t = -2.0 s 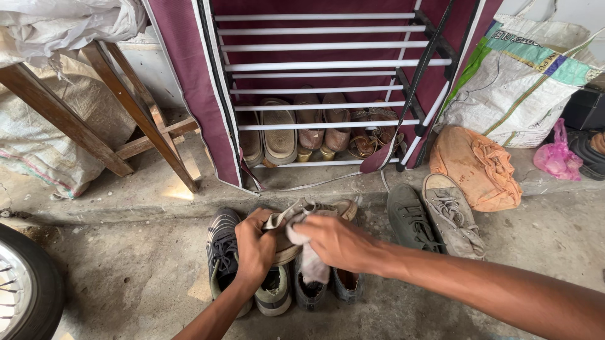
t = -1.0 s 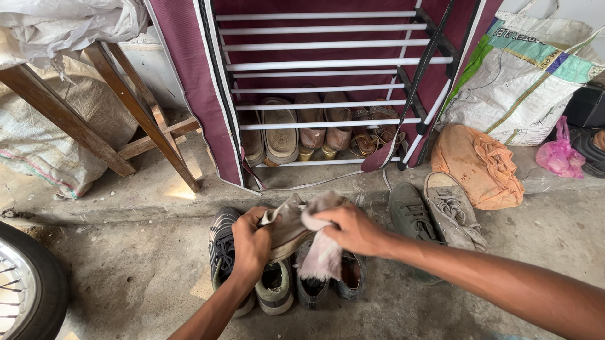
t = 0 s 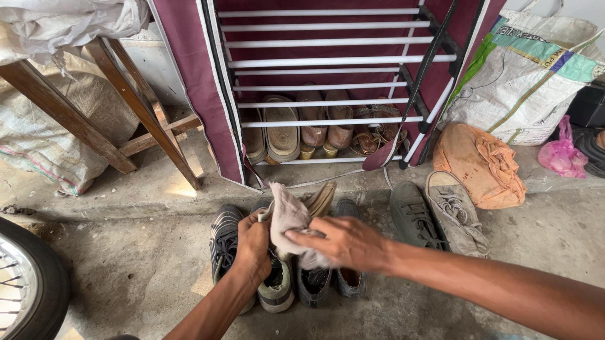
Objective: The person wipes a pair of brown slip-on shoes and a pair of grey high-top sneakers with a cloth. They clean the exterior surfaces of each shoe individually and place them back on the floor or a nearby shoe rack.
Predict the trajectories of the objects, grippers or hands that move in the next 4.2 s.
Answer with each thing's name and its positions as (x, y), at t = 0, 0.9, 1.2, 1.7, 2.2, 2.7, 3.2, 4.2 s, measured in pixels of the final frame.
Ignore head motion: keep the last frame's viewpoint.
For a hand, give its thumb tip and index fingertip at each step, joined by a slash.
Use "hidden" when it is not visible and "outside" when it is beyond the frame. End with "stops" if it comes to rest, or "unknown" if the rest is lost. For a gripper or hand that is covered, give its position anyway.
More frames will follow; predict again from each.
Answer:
grey high-top sneaker: (304, 215) (293, 233) (294, 235) (297, 224) (297, 222) (294, 226) (292, 226) (302, 222)
pale pink cloth: (292, 225) (309, 258) (316, 230) (342, 211) (350, 179) (329, 196) (319, 204) (363, 201)
left hand: (271, 219)/(276, 215) (275, 221)/(268, 218) (278, 221)/(267, 220) (281, 215)/(279, 220) (282, 215)/(280, 227) (283, 214)/(283, 225) (280, 214)/(278, 220) (283, 216)/(283, 227)
right hand: (318, 244)/(294, 235) (318, 246)/(305, 238) (335, 234)/(323, 230) (359, 205)/(348, 192) (372, 181)/(366, 166) (330, 214)/(323, 204) (344, 225)/(322, 218) (363, 194)/(356, 189)

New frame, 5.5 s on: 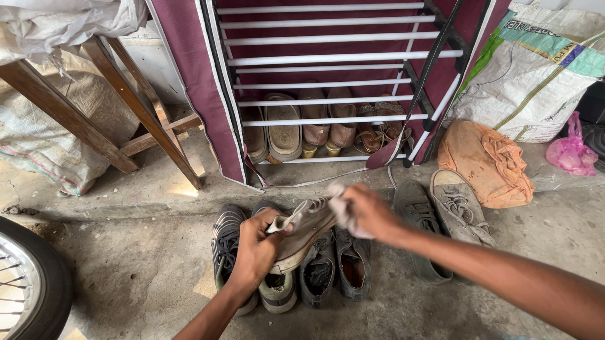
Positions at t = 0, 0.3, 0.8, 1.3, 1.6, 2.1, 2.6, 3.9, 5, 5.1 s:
grey high-top sneaker: (304, 232) (310, 236) (304, 237) (305, 250) (310, 248) (313, 253) (310, 244) (285, 242) (299, 249) (301, 246)
pale pink cloth: (344, 211) (369, 211) (341, 215) (339, 229) (349, 223) (364, 239) (377, 230) (305, 237) (323, 249) (325, 246)
left hand: (284, 231)/(289, 236) (292, 233)/(289, 238) (285, 235)/(292, 236) (291, 243)/(299, 240) (290, 242)/(297, 238) (291, 243)/(298, 240) (284, 235)/(293, 233) (284, 221)/(283, 226) (302, 224)/(305, 222) (297, 216)/(303, 221)
right hand: (340, 209)/(333, 203) (373, 205)/(361, 200) (350, 217)/(342, 220) (335, 215)/(327, 220) (350, 212)/(351, 216) (357, 227)/(352, 229) (385, 220)/(373, 219) (313, 257)/(298, 236) (320, 265)/(311, 246) (324, 255)/(314, 240)

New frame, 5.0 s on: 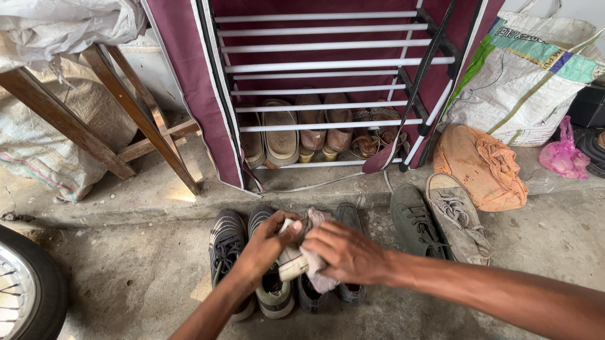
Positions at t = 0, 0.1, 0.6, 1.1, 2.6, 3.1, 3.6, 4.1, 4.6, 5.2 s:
grey high-top sneaker: (294, 251) (296, 248) (303, 222) (308, 230) (299, 227) (291, 236) (301, 242) (304, 239) (304, 237) (303, 233)
pale pink cloth: (319, 251) (320, 248) (334, 229) (322, 185) (324, 186) (321, 217) (319, 181) (311, 184) (313, 180) (309, 176)
left hand: (297, 226)/(300, 224) (292, 219)/(298, 223) (288, 222)/(292, 220) (292, 210)/(302, 218) (272, 201)/(293, 208) (265, 203)/(285, 203) (277, 207)/(295, 214) (278, 209)/(298, 212) (276, 209)/(297, 211) (274, 210)/(290, 208)
right hand: (315, 267)/(307, 248) (319, 257)/(309, 242) (337, 225)/(322, 213) (340, 195)/(322, 181) (328, 203)/(323, 196) (325, 242)/(311, 233) (335, 196)/(316, 184) (325, 204)/(309, 191) (318, 198)/(306, 187) (322, 193)/(304, 177)

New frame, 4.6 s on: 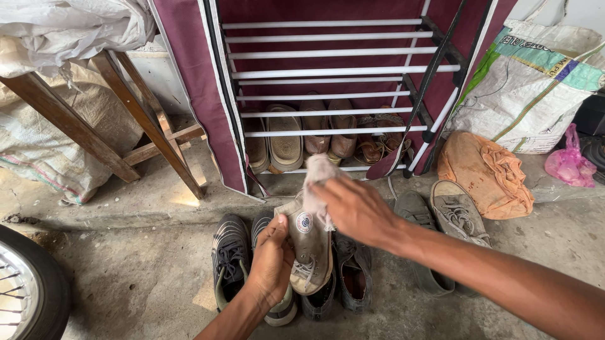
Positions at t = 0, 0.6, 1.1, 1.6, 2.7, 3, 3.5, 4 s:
grey high-top sneaker: (310, 244) (308, 240) (303, 238) (304, 243) (309, 238) (301, 246) (299, 234) (305, 238)
pale pink cloth: (319, 187) (316, 183) (304, 210) (314, 217) (315, 189) (306, 220) (320, 261) (312, 201)
left hand: (282, 216)/(302, 217) (280, 216)/(296, 215) (271, 213)/(290, 208) (273, 210)/(292, 210) (276, 211)/(298, 210) (272, 213)/(292, 212) (266, 210)/(288, 208) (273, 209)/(296, 211)
right hand: (324, 205)/(312, 194) (329, 200)/(311, 184) (323, 217)/(313, 219) (323, 241)/(309, 243) (328, 199)/(314, 192) (318, 241)/(301, 240) (328, 267)/(318, 268) (331, 215)/(315, 210)

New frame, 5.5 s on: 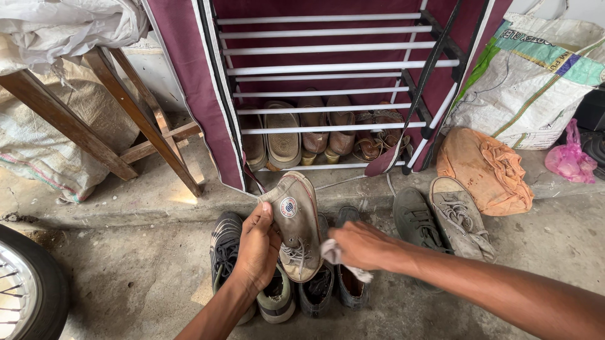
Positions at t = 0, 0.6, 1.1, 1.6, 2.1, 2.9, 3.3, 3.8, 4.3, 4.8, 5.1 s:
grey high-top sneaker: (297, 227) (294, 225) (293, 221) (291, 222) (292, 222) (293, 220) (291, 221) (302, 232) (284, 227) (293, 228) (292, 226)
pale pink cloth: (339, 258) (312, 217) (324, 243) (304, 224) (324, 242) (312, 229) (309, 227) (307, 215) (333, 263) (301, 212) (308, 234)
left hand: (265, 202)/(285, 201) (262, 203)/(281, 200) (262, 201)/(282, 195) (259, 201)/(279, 197) (262, 201)/(283, 202) (290, 225)/(300, 225) (288, 224)/(302, 228) (281, 215)/(296, 215) (261, 211)/(277, 212) (271, 212)/(288, 216) (273, 213)/(291, 217)
right hand: (345, 245)/(332, 250) (325, 232)/(304, 230) (333, 218)/(323, 216) (326, 236)/(302, 229) (332, 228)/(321, 230) (317, 219)/(308, 207) (311, 234)/(309, 209) (317, 214)/(305, 193) (339, 255)/(335, 243) (312, 212)/(303, 196) (321, 242)/(303, 234)

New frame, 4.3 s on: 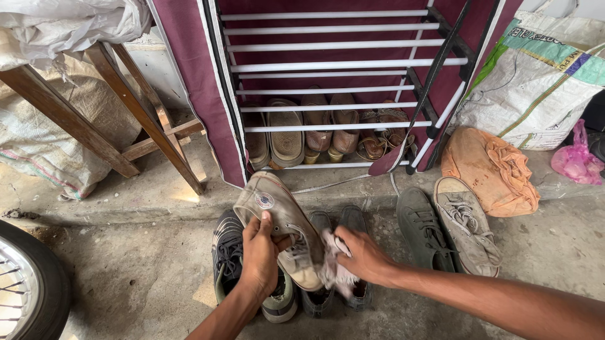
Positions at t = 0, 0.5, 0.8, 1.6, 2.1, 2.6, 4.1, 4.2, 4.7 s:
grey high-top sneaker: (286, 227) (295, 229) (294, 226) (303, 233) (291, 225) (287, 216) (277, 208) (273, 206) (275, 203)
pale pink cloth: (336, 263) (303, 212) (310, 235) (314, 198) (317, 232) (337, 279) (315, 229) (320, 248) (326, 196)
left hand: (263, 211)/(279, 212) (273, 212)/(290, 216) (275, 213)/(293, 217) (286, 214)/(300, 214) (272, 210)/(279, 212) (265, 204)/(279, 203) (252, 198)/(268, 200) (249, 197)/(264, 198) (248, 193)/(262, 197)
right hand: (341, 255)/(337, 243) (314, 212)/(305, 196) (323, 242)/(305, 234) (323, 198)/(310, 179) (335, 248)/(318, 238) (342, 271)/(322, 270) (332, 235)/(312, 225) (332, 255)/(310, 250) (340, 189)/(329, 176)

